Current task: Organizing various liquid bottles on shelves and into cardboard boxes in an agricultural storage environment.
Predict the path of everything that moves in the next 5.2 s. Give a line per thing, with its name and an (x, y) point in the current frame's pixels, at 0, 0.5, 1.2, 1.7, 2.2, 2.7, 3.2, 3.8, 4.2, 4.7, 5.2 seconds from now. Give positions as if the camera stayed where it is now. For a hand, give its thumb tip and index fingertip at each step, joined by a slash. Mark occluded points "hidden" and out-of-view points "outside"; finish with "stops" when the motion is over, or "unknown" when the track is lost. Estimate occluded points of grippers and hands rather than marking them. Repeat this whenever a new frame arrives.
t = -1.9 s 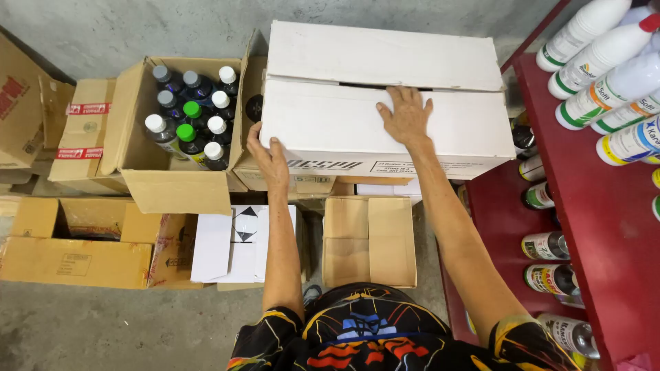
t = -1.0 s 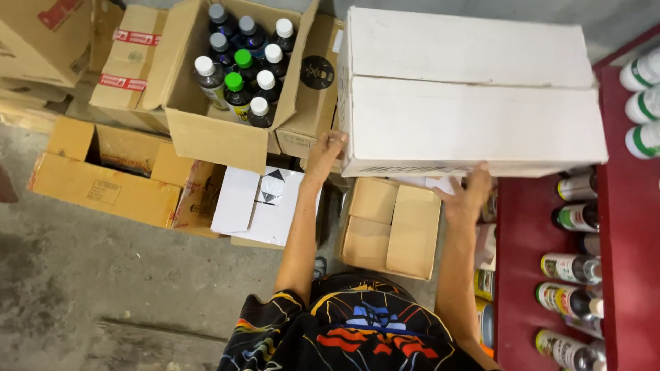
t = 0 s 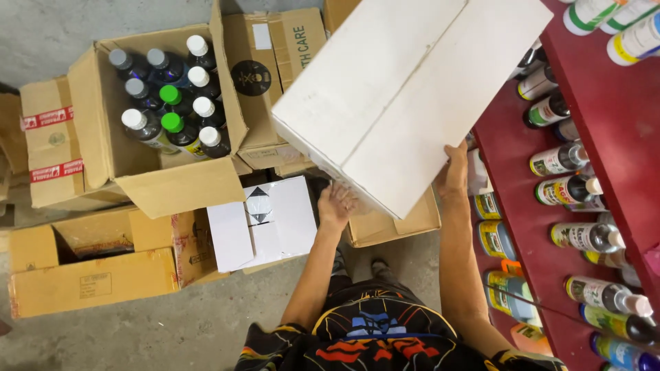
large white cardboard box: (412, 98) (427, 94) (350, 133) (255, 152) (145, 221) (54, 283) (64, 258) (77, 254) (68, 253) (59, 241) (59, 241)
left hand: (328, 184)/(342, 182) (286, 162)/(281, 146) (272, 296)/(257, 271) outside/(198, 344) outside (125, 364)/(134, 340) (24, 352)/(50, 330) (25, 315)/(63, 320) (30, 321)/(63, 316) (100, 310)/(126, 301) (229, 265)/(222, 249)
right hand: (448, 148)/(454, 126) (468, 151)/(462, 151) (432, 178)/(412, 167) (313, 208)/(298, 199) (118, 253)/(117, 247) outside (58, 280)/(44, 261) (108, 236)/(128, 210) (115, 234)/(140, 216) (193, 261)/(200, 252) (255, 251)/(260, 238)

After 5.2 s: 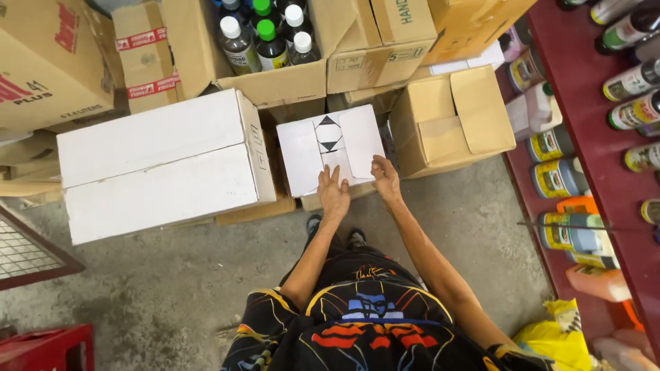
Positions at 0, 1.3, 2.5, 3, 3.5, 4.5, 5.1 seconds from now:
Diacarb bottle with yellow label and white cap: (302, 49) (302, 49) outside (367, 93) (459, 197) (605, 252) (597, 227)
left hand: (345, 181)/(337, 166) (283, 76)/(276, 50) (285, 77)/(282, 57) (352, 95)/(366, 93) (439, 180)/(456, 186) (567, 228)/(569, 241) (560, 203)/(554, 211)
right hand: (373, 166)/(374, 157) (302, 51)/(306, 34) outside (360, 76)/(388, 62) (455, 208)/(519, 192) (616, 247)/outside (616, 218)/(650, 229)

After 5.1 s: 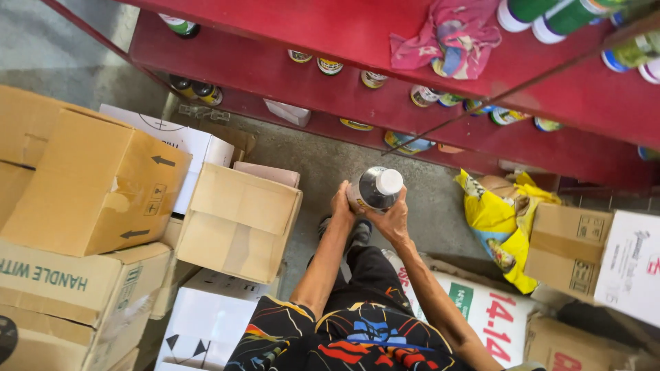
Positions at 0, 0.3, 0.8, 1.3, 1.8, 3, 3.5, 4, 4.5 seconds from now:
Diacarb bottle with yellow label and white cap: (375, 190) (378, 169) (384, 128) (381, 115) (372, 110) (360, 92) (359, 92) (358, 91) (354, 88)
Malathion bottle with yellow-orange label: hidden hidden hidden hidden (390, 98) (390, 98) (390, 98) (390, 98) (395, 82)
Commander bottle with white label: (373, 78) (373, 78) (373, 78) (373, 78) (373, 78) (380, 60) stops
left hand: (344, 180)/(352, 183) (346, 167)/(351, 168) (366, 143)/(356, 129) (372, 142)/(356, 111) (372, 127)/(354, 106) (366, 117)/(344, 94) (367, 117)/(343, 96) (366, 116)/(341, 96) (362, 112)/(338, 97)
right hand: (362, 208)/(391, 181) (366, 183)/(393, 160) (371, 138)/(397, 119) (366, 126)/(392, 111) (362, 124)/(387, 106) (374, 79)/(383, 68) (372, 73)/(388, 61) (384, 74)/(393, 66) (392, 69)/(419, 64)

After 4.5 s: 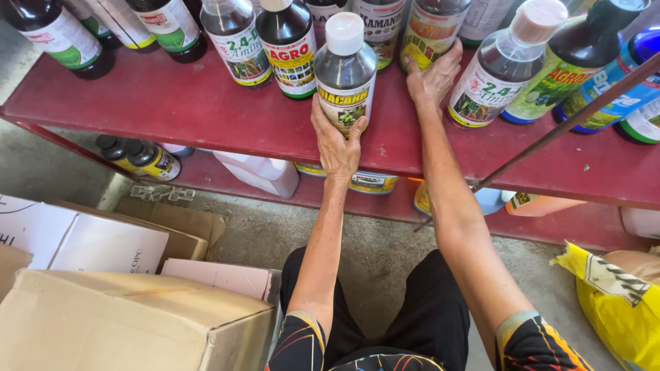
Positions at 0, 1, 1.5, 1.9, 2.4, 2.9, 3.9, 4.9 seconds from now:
Diacarb bottle with yellow label and white cap: (344, 78) (331, 70) (333, 73) (331, 71) (340, 70) (340, 70) (340, 70) (357, 87)
Malathion bottle with yellow-orange label: (433, 33) (390, 52) (378, 53) stops
2,4-D Amine bottle with white label: (501, 70) (501, 70) (501, 70) (501, 70) (497, 69) (482, 64) (435, 31) (412, 42)
left hand: (366, 116)/(313, 95) (358, 108)/(302, 96) (366, 110)/(304, 94) (362, 106)/(303, 92) (396, 127)/(392, 112) (439, 130)/(434, 94) (430, 113)/(421, 76) (374, 134)/(327, 106)
right hand: (408, 59)/(459, 39) (375, 88)/(412, 53) (363, 93)/(398, 50) (426, 106)/(471, 84) (455, 102)/(514, 89) (447, 98)/(492, 86) (420, 59)/(456, 30) (383, 118)/(389, 102)

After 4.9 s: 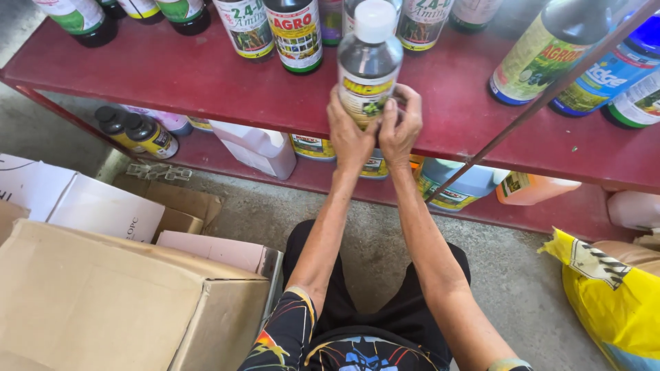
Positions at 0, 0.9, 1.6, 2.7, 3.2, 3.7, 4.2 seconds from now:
Diacarb bottle with yellow label and white cap: (367, 68) (428, 50) (429, 39) (438, 40) (441, 49) stops
Malathion bottle with yellow-orange label: (356, 15) (356, 15) (367, 37) (386, 40) stops
AGRO bottle with red and yellow label: (294, 34) (294, 34) (294, 34) (329, 34) stops
2,4-D Amine bottle with white label: (245, 27) (245, 27) (245, 27) (245, 27) (245, 27) (262, 40) (295, 20)
left hand: (380, 116)/(336, 84) (396, 113)/(388, 79) (372, 76)/(340, 43) (343, 74)/(290, 38) (269, 79)/(227, 68) (282, 65)/(231, 42) (301, 59)/(266, 21)
right hand: (391, 99)/(397, 85) (407, 84)/(449, 60) (405, 89)/(443, 66) (415, 85)/(446, 67) (313, 118)/(319, 96) (293, 128)/(303, 102) (282, 120)/(286, 91)

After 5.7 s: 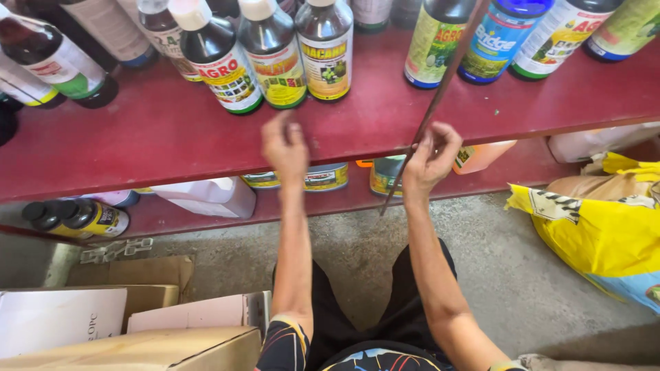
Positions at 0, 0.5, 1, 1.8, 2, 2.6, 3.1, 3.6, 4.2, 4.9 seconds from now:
dark Agro bottle with green label: (437, 43) (421, 35) (403, 27) (380, 10) (372, 16) (372, 16) (372, 16) hidden hidden hidden
blue Bridge bottle: (498, 39) (498, 39) (498, 39) (498, 39) (498, 39) (503, 13) (441, 41) (386, 29) (384, 28) (358, 79)
left hand: (292, 125)/(288, 112) (390, 117)/(380, 89) (402, 105)/(379, 66) (398, 88)/(372, 51) (391, 91)/(368, 55) (388, 86)/(376, 60) (376, 76)/(366, 58) (380, 64)/(356, 48) (380, 63)/(367, 66) (301, 165)/(300, 156)
right hand: (426, 136)/(438, 123) (399, 62)/(449, 27) (384, 64)/(424, 24) (371, 42)/(405, 5) (394, 52)/(415, 19) (469, 36)/(536, 13) (428, 79)/(458, 39) (384, 74)/(412, 22) (383, 68)/(406, 29) (408, 163)/(403, 161)

